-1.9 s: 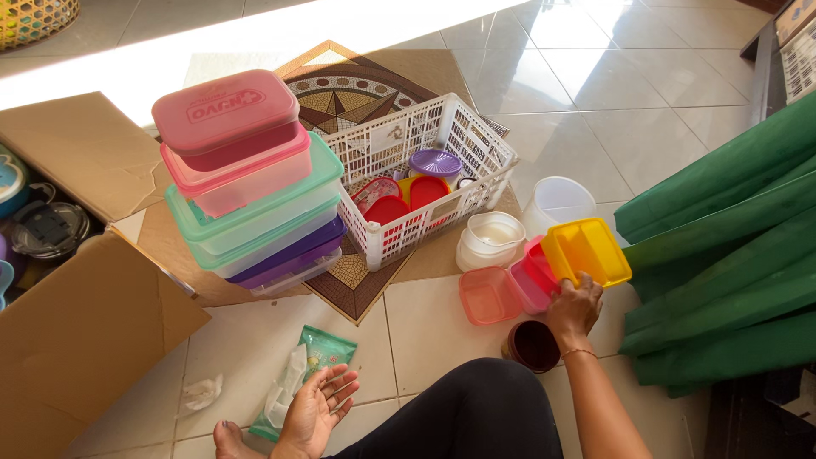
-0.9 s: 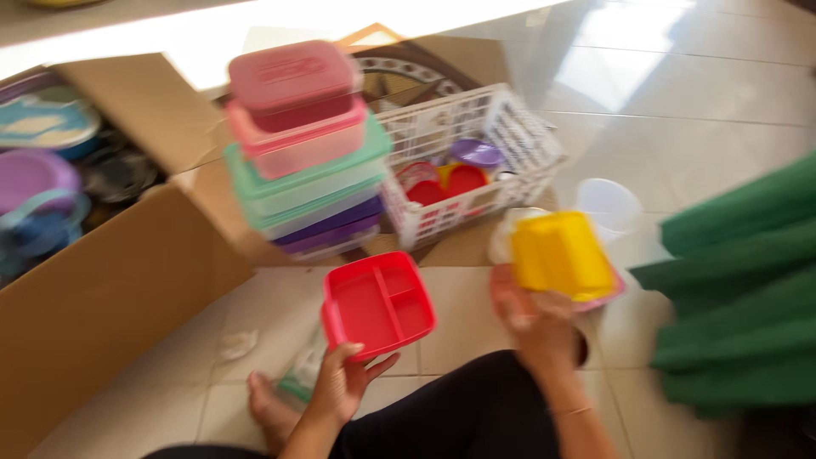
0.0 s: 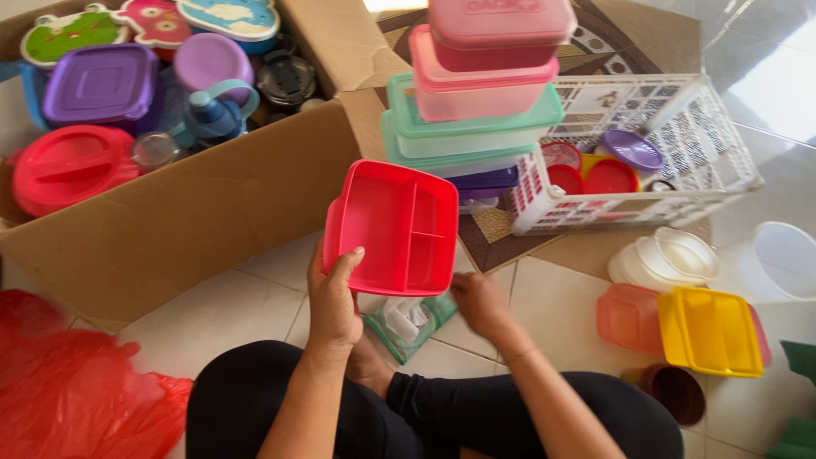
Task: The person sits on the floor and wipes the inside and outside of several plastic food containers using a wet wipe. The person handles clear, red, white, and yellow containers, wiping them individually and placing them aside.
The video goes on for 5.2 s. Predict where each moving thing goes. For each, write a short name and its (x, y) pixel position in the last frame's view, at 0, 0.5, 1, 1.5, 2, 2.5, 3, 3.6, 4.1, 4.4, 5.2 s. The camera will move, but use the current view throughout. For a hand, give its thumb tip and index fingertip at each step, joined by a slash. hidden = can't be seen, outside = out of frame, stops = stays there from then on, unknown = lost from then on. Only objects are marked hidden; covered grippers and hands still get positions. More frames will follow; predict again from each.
red divided lunch box: (394, 229) (404, 238) (428, 258) (439, 274) (435, 286) (443, 278) (454, 287) (475, 290) (469, 285) (468, 276) (445, 281)
white wet wipe: (404, 315) (477, 285) (582, 241) (487, 243) (460, 299) (482, 263) (495, 289) (485, 305) (477, 318) (472, 326) (445, 332)
left hand: (355, 251)/(352, 228) (328, 239)/(353, 227) (351, 249)/(379, 239) (382, 260)/(402, 258) (381, 260)/(401, 264) (385, 258)/(405, 261) (391, 264)/(404, 282) (418, 279)/(437, 287) (420, 276)/(435, 269) (413, 271)/(427, 257) (374, 262)/(398, 276)
right hand: (448, 289)/(446, 283) (433, 297)/(427, 282) (603, 273)/(605, 230) (490, 263)/(487, 247) (474, 307)/(462, 302) (492, 288)/(481, 269) (505, 299)/(496, 288) (431, 322)/(424, 312) (435, 336)/(418, 309) (484, 339)/(464, 312) (448, 370)/(442, 350)

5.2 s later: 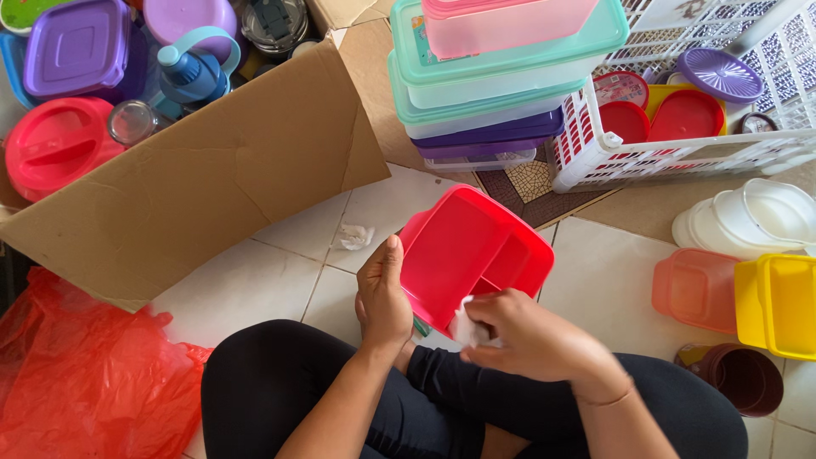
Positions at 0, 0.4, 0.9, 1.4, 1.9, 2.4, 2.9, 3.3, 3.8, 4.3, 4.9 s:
red divided lunch box: (473, 260) (472, 241) (468, 257) (478, 268) (462, 264) (453, 260) (519, 297) (463, 243) (494, 262) (469, 276) (486, 248)
white wet wipe: (469, 325) (610, 246) (468, 320) (456, 284) (521, 306) (443, 309) (631, 224) (489, 249) (569, 205) (485, 227) (494, 256)
left hand: (388, 239)/(419, 253) (390, 229)/(418, 242) (394, 240)/(420, 240) (437, 259)/(444, 245) (403, 234)/(416, 255) (384, 229)/(392, 218) (478, 294)/(452, 308) (423, 249)/(445, 275) (421, 264)/(431, 303) (420, 268)/(432, 300) (403, 264)/(456, 264)
right hand: (472, 368)/(468, 342) (598, 263)/(591, 230) (467, 354)/(474, 333) (475, 300)/(463, 284) (522, 322)/(509, 312) (451, 345)/(449, 318) (632, 244)/(621, 201) (487, 266)/(484, 254) (580, 200)/(574, 176) (501, 238)/(479, 211) (435, 288)/(422, 270)

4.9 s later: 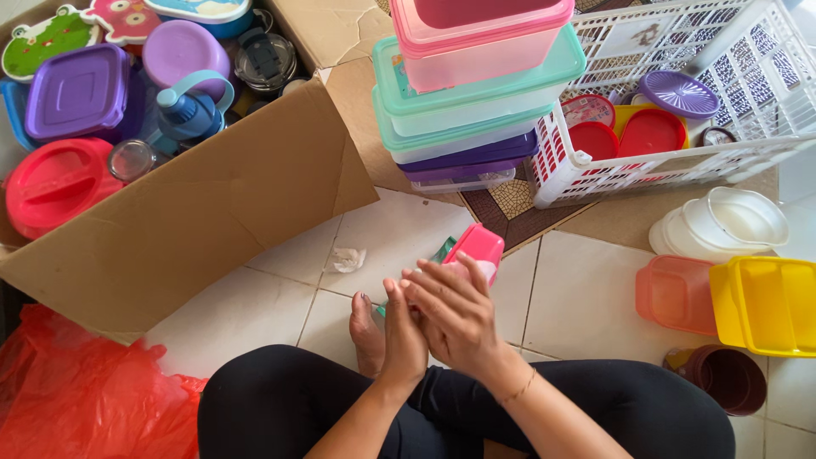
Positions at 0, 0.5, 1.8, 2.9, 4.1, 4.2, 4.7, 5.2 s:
red divided lunch box: (468, 264) (458, 288) (473, 264) (425, 272) (451, 258) (456, 261) (494, 293) (479, 356)
white wet wipe: (474, 270) (503, 245) (432, 265) (455, 262) (513, 315) (540, 275) (567, 246) (538, 282)
left hand: (390, 283)/(441, 281) (389, 262)/(409, 267) (403, 271)/(441, 266) (372, 258)/(402, 250) (493, 323)/(463, 338) (497, 329)/(467, 340) (414, 309)/(383, 260) (422, 301)/(444, 266)
right hand: (421, 304)/(408, 288) (514, 231)/(483, 221) (420, 315)/(404, 278) (462, 261)/(480, 223) (494, 269)/(459, 251) (546, 241)/(528, 250) (547, 251)/(535, 232) (505, 291)/(510, 280)

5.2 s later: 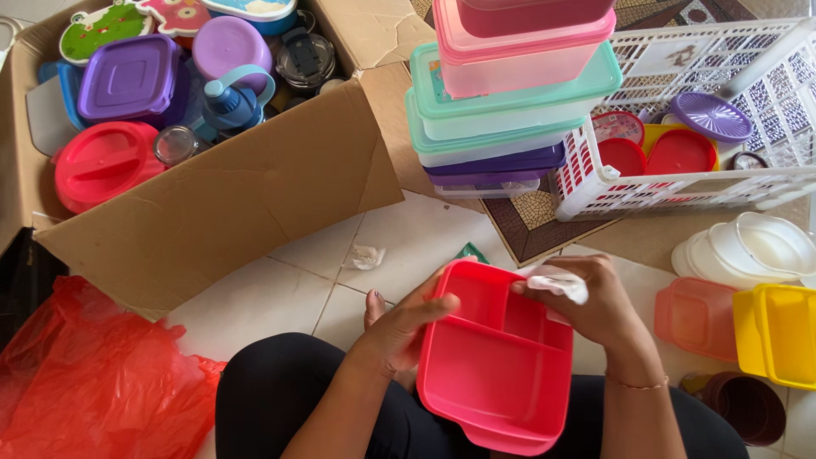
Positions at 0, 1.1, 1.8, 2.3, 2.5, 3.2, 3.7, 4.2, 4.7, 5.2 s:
red divided lunch box: (497, 354) (466, 282) (442, 273) (445, 279) (444, 285) (468, 294) (478, 310) (477, 307) (486, 317) (508, 316)
white wet wipe: (560, 286) (476, 281) (459, 292) (490, 282) (502, 278) (547, 262) (504, 258) (525, 255) (499, 292) (482, 275)
left hand: (445, 295)/(466, 265) (429, 303)/(412, 249) (420, 292)/(394, 245) (415, 294)/(412, 248) (421, 291)/(419, 247) (420, 267)/(427, 248) (440, 287)/(444, 266) (447, 288)/(449, 268) (446, 288)/(456, 272) (447, 285)/(458, 268)
right hand: (526, 293)/(530, 283) (455, 317)/(444, 291) (405, 393)/(444, 302) (483, 315)/(478, 277) (482, 314)/(478, 281) (554, 282)/(541, 260) (488, 300)/(480, 265) (490, 315)/(506, 255) (485, 322)/(487, 274) (479, 309)/(472, 287)

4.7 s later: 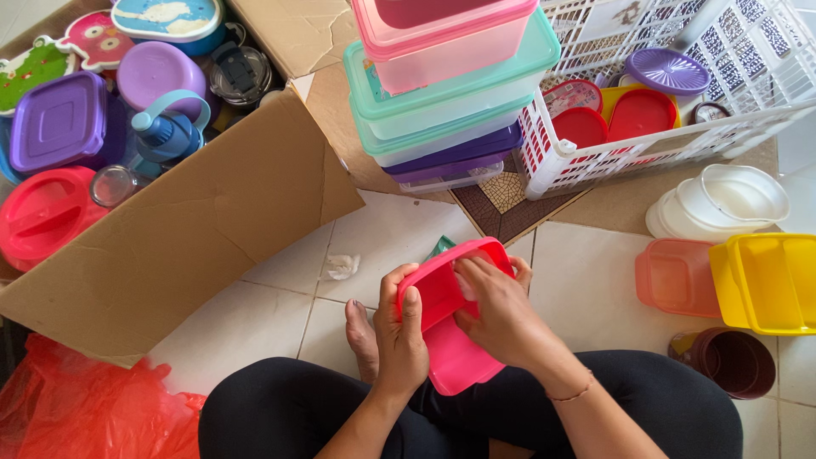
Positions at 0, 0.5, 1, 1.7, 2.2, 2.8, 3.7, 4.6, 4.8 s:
red divided lunch box: (455, 314) (476, 309) (476, 348) (480, 329) (434, 287) (425, 290) (398, 273) (404, 267) (414, 273)
white wet wipe: (467, 286) (444, 272) (427, 329) (434, 317) (483, 285) (400, 339) (397, 325) hidden hidden
left hand: (409, 290)/(421, 271) (410, 287)/(422, 267) (422, 287)/(443, 282) (419, 276)/(440, 270) (356, 269)/(385, 251) (346, 267)/(373, 254) (355, 284)/(352, 253) (321, 263)/(363, 237) (346, 259)/(379, 242)
right hand: (457, 318)/(452, 268) (445, 307)/(434, 286) (434, 353)/(417, 314) (430, 335)/(420, 304) (490, 310)/(487, 294) (419, 367)/(418, 352) (411, 357)/(413, 353) (428, 282)/(421, 252) (426, 289)/(422, 251)

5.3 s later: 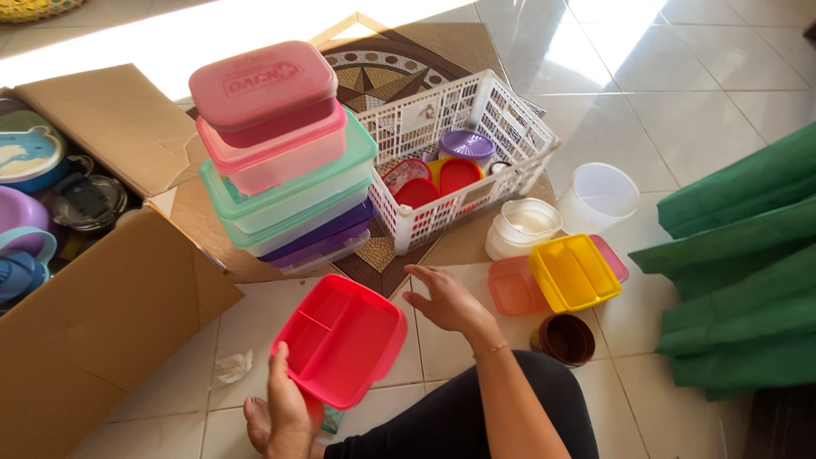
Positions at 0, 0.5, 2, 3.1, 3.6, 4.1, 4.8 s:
red divided lunch box: (340, 339) (367, 351) (421, 314) stops
left hand: (277, 348)/(294, 333) (312, 355)/(324, 343) (326, 339)/(357, 337) (334, 357)/(361, 349) (329, 368)/(354, 359) (335, 370)/(360, 367) (335, 364)/(359, 366)
right hand: (406, 295)/(408, 267) (401, 318)/(396, 307) (471, 191)/(471, 185) (491, 172)/(492, 169) (496, 186)/(500, 189) (482, 191)/(488, 192) (459, 192)/(465, 192)

